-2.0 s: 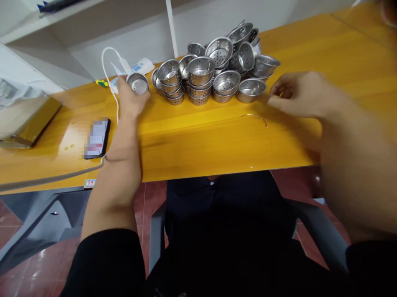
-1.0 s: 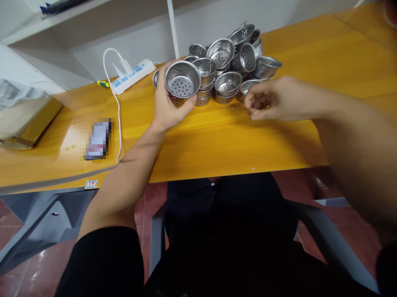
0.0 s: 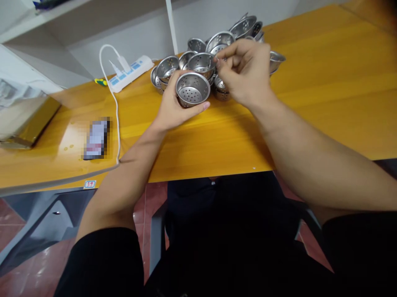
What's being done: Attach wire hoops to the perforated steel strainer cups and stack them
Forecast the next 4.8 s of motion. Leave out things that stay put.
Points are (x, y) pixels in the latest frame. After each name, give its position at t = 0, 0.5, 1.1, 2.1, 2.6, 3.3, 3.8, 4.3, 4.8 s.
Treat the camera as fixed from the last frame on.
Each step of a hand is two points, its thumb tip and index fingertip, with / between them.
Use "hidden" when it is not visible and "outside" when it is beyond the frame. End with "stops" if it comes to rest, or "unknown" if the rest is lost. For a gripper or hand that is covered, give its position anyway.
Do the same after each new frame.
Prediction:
perforated steel strainer cup: (192, 89) (195, 87) (198, 89) (194, 92) (192, 89) (193, 87) (190, 84) (233, 80) (258, 78)
thin wire hoop: (215, 66) (208, 80) (203, 85) (199, 90) (197, 88) hidden hidden hidden hidden
left hand: (206, 107)/(193, 73) (210, 109)/(197, 68) (211, 110)/(199, 78) (204, 106)/(197, 84) (204, 100)/(194, 79) (200, 102)/(195, 74) (204, 99)/(192, 69) (206, 107)/(202, 98) (200, 114)/(201, 104)
right hand: (200, 62)/(212, 63) (197, 85)/(205, 85) (192, 84)/(192, 82) (192, 101)/(205, 90) (194, 85)/(203, 83) (197, 101)/(195, 100) (193, 106)/(203, 95) unknown

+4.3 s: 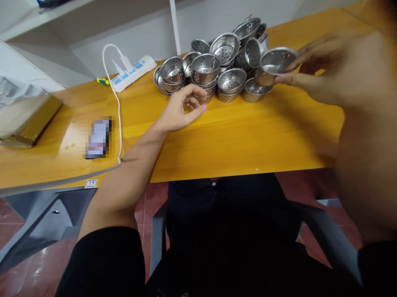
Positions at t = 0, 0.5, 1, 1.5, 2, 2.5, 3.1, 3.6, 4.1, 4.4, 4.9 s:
perforated steel strainer cup: (238, 81) (262, 79) (274, 63) stops
perforated steel strainer cup: (172, 70) (172, 70) (172, 70) (172, 70) (166, 70) (162, 70) (160, 70) (158, 63) (197, 94) (197, 96) (197, 99)
perforated steel strainer cup: (174, 84) (174, 84) (174, 84) (174, 84) (169, 86) (164, 85) (162, 85) (162, 81) (161, 76) stops
pile of steel strainer cups: (243, 52) (243, 52) (243, 52) (243, 52) (243, 52) (256, 39) stops
left hand: (209, 107)/(204, 99) (202, 114)/(203, 104) (204, 104)/(191, 108) (176, 91)/(146, 58) (181, 95)/(164, 77) (176, 92)/(158, 73) (173, 84)/(156, 67) (172, 82)/(149, 57) (209, 113)/(203, 85) (205, 114)/(199, 87) (206, 118)/(198, 94)

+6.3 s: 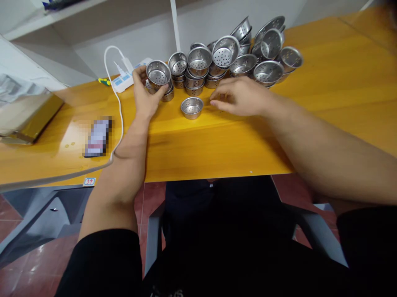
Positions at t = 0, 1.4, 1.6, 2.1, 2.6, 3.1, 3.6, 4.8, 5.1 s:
perforated steel strainer cup: (158, 74) (194, 95) (190, 92) (192, 100) (190, 100) (191, 108) stops
perforated steel strainer cup: (166, 90) (166, 90) (166, 90) (166, 90) (166, 90) (162, 85) (164, 77) (196, 89) (186, 83)
left hand: (167, 87)/(147, 68) (201, 115)/(195, 85) (199, 111)/(190, 84) (193, 116)/(190, 90) (195, 115)/(192, 89) (173, 100)/(156, 79) (176, 91)/(161, 65) (201, 110)/(201, 73) (193, 99)/(184, 61)
right hand: (206, 105)/(203, 102) (202, 109)/(200, 106) (208, 101)/(202, 96) (206, 108)/(198, 99) (197, 113)/(188, 102) (200, 110)/(191, 95) (203, 105)/(195, 89) (201, 104)/(196, 94) (212, 102)/(214, 95)

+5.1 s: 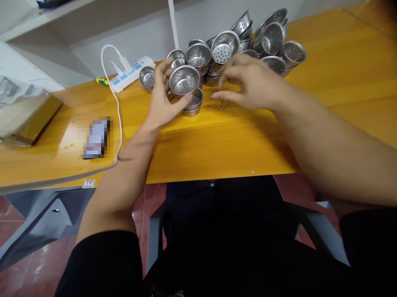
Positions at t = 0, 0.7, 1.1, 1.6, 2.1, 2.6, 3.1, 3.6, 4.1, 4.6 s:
perforated steel strainer cup: (184, 81) (188, 91) stops
perforated steel strainer cup: (160, 89) (160, 89) (160, 89) (162, 92) (163, 92) (163, 73) (193, 81) (193, 82) (183, 80) (185, 85)
left hand: (192, 98)/(182, 58) (191, 109)/(188, 79) (189, 112)/(189, 81) (169, 97)/(154, 77) (176, 97)/(159, 96) (174, 86)/(160, 55) (193, 101)/(196, 61) (196, 100)/(199, 64) (188, 93)/(181, 63) (193, 96)/(186, 67)
right hand: (211, 100)/(214, 93) (198, 107)/(189, 95) (197, 106)/(188, 98) (202, 103)/(193, 85) (200, 105)/(192, 88) (200, 101)/(192, 77) (197, 106)/(195, 92) (198, 100)/(206, 93) (211, 115)/(215, 102) (197, 109)/(186, 85)

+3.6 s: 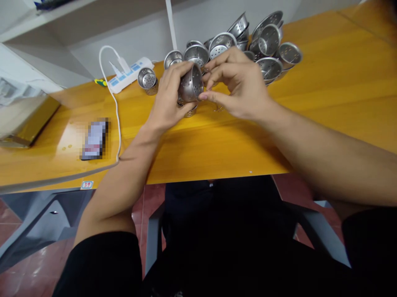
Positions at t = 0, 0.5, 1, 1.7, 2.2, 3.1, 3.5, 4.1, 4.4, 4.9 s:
perforated steel strainer cup: (191, 83) (181, 81) (183, 85) (128, 80) stops
perforated steel strainer cup: (147, 79) (147, 79) (147, 79) (147, 80) (149, 86) (126, 22) (200, 97) (198, 98) (193, 101) (192, 96)
perforated steel strainer cup: (151, 90) hidden hidden (154, 89) (153, 94) (153, 45) (178, 81) (198, 110) (194, 112) (192, 111)
left hand: (195, 101)/(197, 66) (187, 94)/(180, 64) (192, 97)/(184, 69) (153, 82)/(146, 74) (160, 97)/(150, 97) (200, 74)/(179, 70) (204, 116)/(192, 108) (193, 125)/(185, 87) (196, 121)/(190, 91) (202, 116)/(194, 82)
right hand: (196, 102)/(204, 94) (210, 116)/(213, 103) (195, 110)/(184, 86) (195, 115)/(187, 76) (197, 113)/(190, 78) (191, 116)/(186, 106) (209, 91)/(207, 75) (200, 113)/(204, 108) (195, 116)/(193, 107) (196, 118)/(186, 108)

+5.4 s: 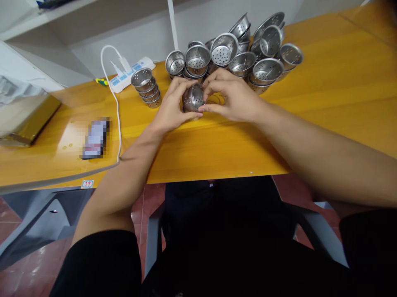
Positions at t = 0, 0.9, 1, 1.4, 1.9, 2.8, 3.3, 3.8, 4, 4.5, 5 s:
perforated steel strainer cup: (194, 97) (168, 95) (166, 96) (166, 97) (164, 99) (164, 99) (164, 99) (164, 99) (168, 103) (171, 107) (171, 107)
perforated steel strainer cup: (193, 111) (193, 111) (193, 111) (193, 111) (195, 108) (194, 98) (163, 85) (164, 91) (165, 91) (173, 97) (172, 96)
left hand: (201, 117)/(199, 84) (179, 99)/(163, 88) (174, 100)/(160, 90) (174, 104)/(162, 87) (202, 125)/(195, 98) (205, 117)/(197, 87) (174, 87)/(157, 72) (175, 96)/(159, 82) (175, 96)/(160, 80) (180, 109)/(168, 81) (184, 106)/(168, 79)
right hand: (196, 111)/(192, 100) (208, 106)/(211, 99) (208, 108)/(214, 101) (215, 108)/(218, 106) (203, 114)/(195, 107) (194, 109)/(190, 103) (205, 111)/(214, 106) (205, 114)/(213, 109) (204, 113)/(212, 107) (220, 81)/(219, 65) unknown

